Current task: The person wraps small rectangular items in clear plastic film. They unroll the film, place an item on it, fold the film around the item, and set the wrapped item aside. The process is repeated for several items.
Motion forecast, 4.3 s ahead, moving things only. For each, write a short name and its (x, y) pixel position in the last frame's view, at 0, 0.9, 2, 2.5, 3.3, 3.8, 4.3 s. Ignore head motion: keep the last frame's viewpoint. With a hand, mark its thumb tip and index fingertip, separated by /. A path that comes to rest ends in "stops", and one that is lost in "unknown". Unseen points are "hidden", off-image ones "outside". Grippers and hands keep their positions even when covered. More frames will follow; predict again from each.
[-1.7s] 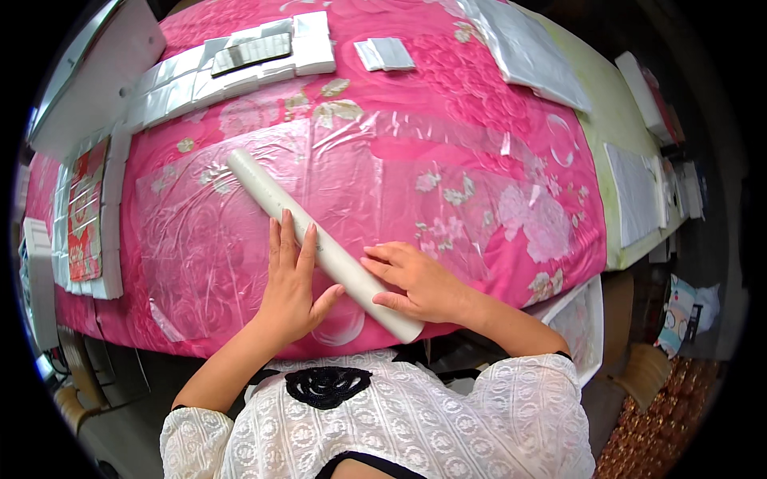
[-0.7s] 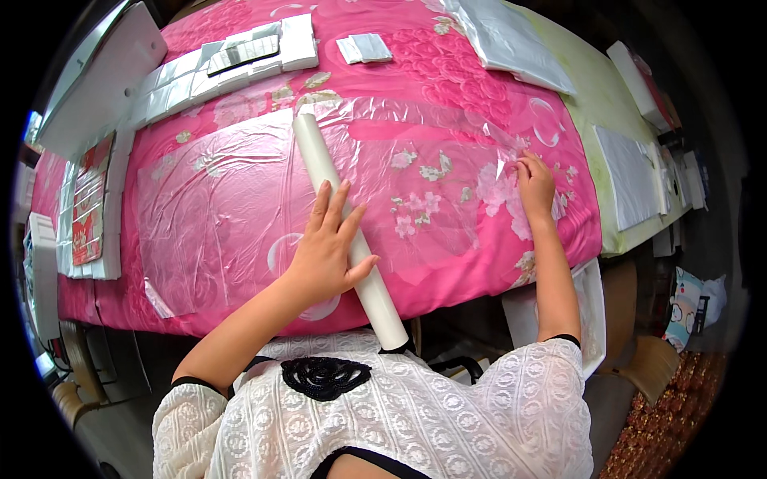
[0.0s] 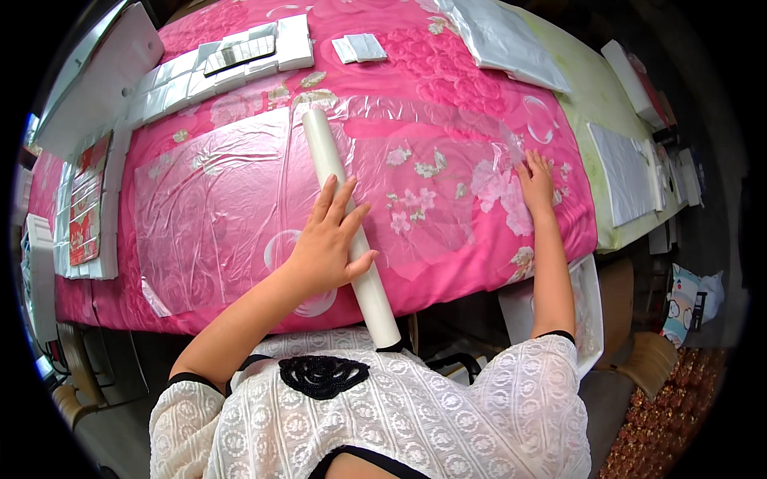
white plastic tube: (341, 223) (334, 223) (363, 223) (362, 224) (352, 215) stops
clear plastic film sheet: (300, 194) (274, 205) (250, 218) (245, 213) (248, 204) (234, 203) (246, 206)
right hand: (517, 165)/(527, 149) (323, 294)/(309, 255) (379, 325)/(397, 314) (379, 326)/(402, 317) (362, 98)/(355, 108) (355, 13)/(355, 7) (166, 281)/(157, 221)

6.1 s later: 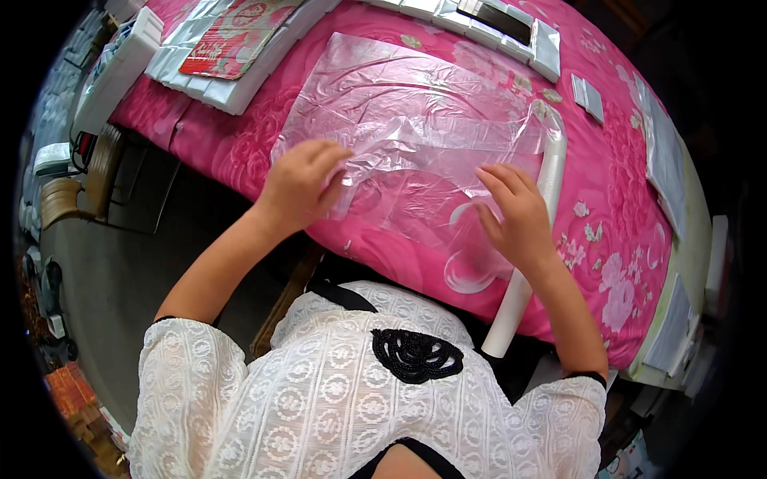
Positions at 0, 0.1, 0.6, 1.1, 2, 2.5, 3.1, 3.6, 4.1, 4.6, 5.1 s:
white plastic tube: (539, 234) (539, 234) (539, 234) (539, 234) (539, 234) (531, 234) (381, 171) (308, 155) (367, 132) (402, 147) (404, 142)
clear plastic film sheet: (407, 150) (403, 145) (402, 144) (405, 145) (412, 146) (401, 153) (351, 124) (319, 113) (384, 99) (417, 109) (419, 111)
left hand: (333, 167)/(341, 143) (375, 215)/(390, 191) (354, 206)/(363, 150) (353, 164)/(358, 117) (324, 170)/(334, 143) (267, 186)/(269, 164) (293, 257)/(299, 234) (305, 253)/(303, 222) (346, 245)/(358, 215) (393, 254)/(388, 228) (392, 248)/(384, 226)
right hand: (483, 205)/(483, 173) (421, 157)/(418, 133) (420, 110)/(418, 112) (407, 148)/(408, 121) (438, 177)/(440, 136) (513, 281)/(517, 227) (406, 213)/(388, 164) (284, 133)/(312, 81) (369, 73)/(358, 71) (413, 91)/(404, 82) (411, 120)/(404, 126)

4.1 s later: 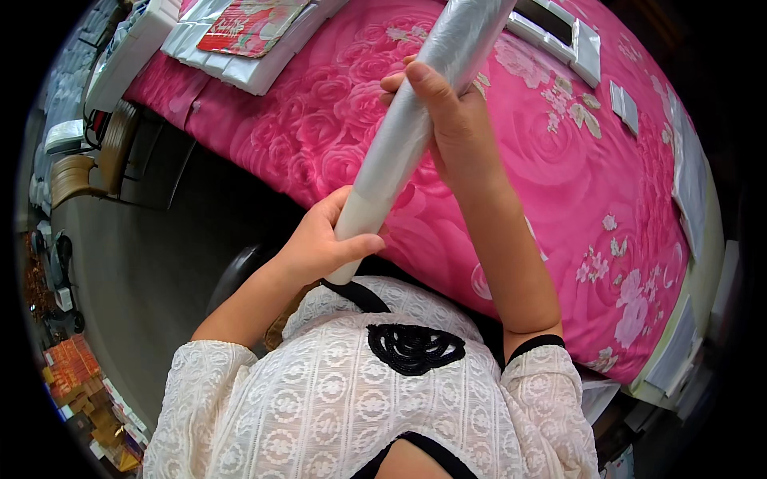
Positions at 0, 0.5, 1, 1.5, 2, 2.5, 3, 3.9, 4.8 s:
white plastic tube: (407, 126) (446, 146) (445, 139) (434, 134) (444, 142) (483, 158) (450, 173) (415, 217) (433, 223)
clear plastic film sheet: (425, 90) (463, 106) (464, 106) (469, 112) (474, 119) (504, 142) (490, 142) (459, 199) (493, 191)
left hand: (378, 247)/(388, 212) (426, 260)/(420, 228) (422, 250)/(415, 224) (421, 240)/(413, 214) (437, 241)/(426, 222) (424, 271)/(465, 268) (424, 219)/(418, 225) (368, 270)/(369, 274) (359, 279)/(363, 280)
right hand: (419, 62)/(400, 57) (465, 88)/(451, 75) (456, 117)/(443, 120) (447, 175)/(446, 179) (456, 190)/(458, 195) (461, 228)/(452, 176) (437, 238)/(458, 207) (519, 169)/(518, 138) (574, 149)/(569, 149)

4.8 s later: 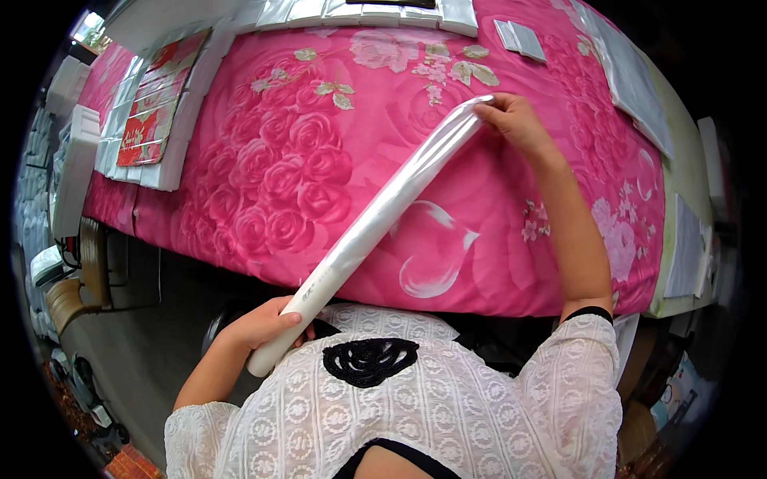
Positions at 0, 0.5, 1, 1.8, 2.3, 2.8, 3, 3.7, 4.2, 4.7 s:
white plastic tube: (356, 243) (402, 258) (429, 205) (491, 144) (461, 215) (456, 89) (456, 92) (454, 102) stops
clear plastic film sheet: (401, 189) (459, 163) (453, 155) (449, 183) (449, 183) (449, 183) (449, 183) (441, 215) (447, 154) (449, 155)
left hand: (301, 319)/(317, 315) (318, 295)/(319, 266) (407, 297)/(437, 251) (423, 325)/(449, 264) (420, 317)/(452, 264) (413, 315)/(445, 280) (400, 310)/(422, 291) (402, 257)/(428, 221) (421, 204)/(420, 164) (441, 255)/(435, 191)
right hand: (473, 108)/(470, 110) (516, 95)/(513, 96) (484, 94)/(482, 96) (513, 172)/(511, 141) (494, 226)/(484, 197) (474, 100)/(464, 76) (482, 129)/(468, 98) (450, 233)/(438, 215) (455, 185)/(456, 197) (457, 197)/(469, 163)

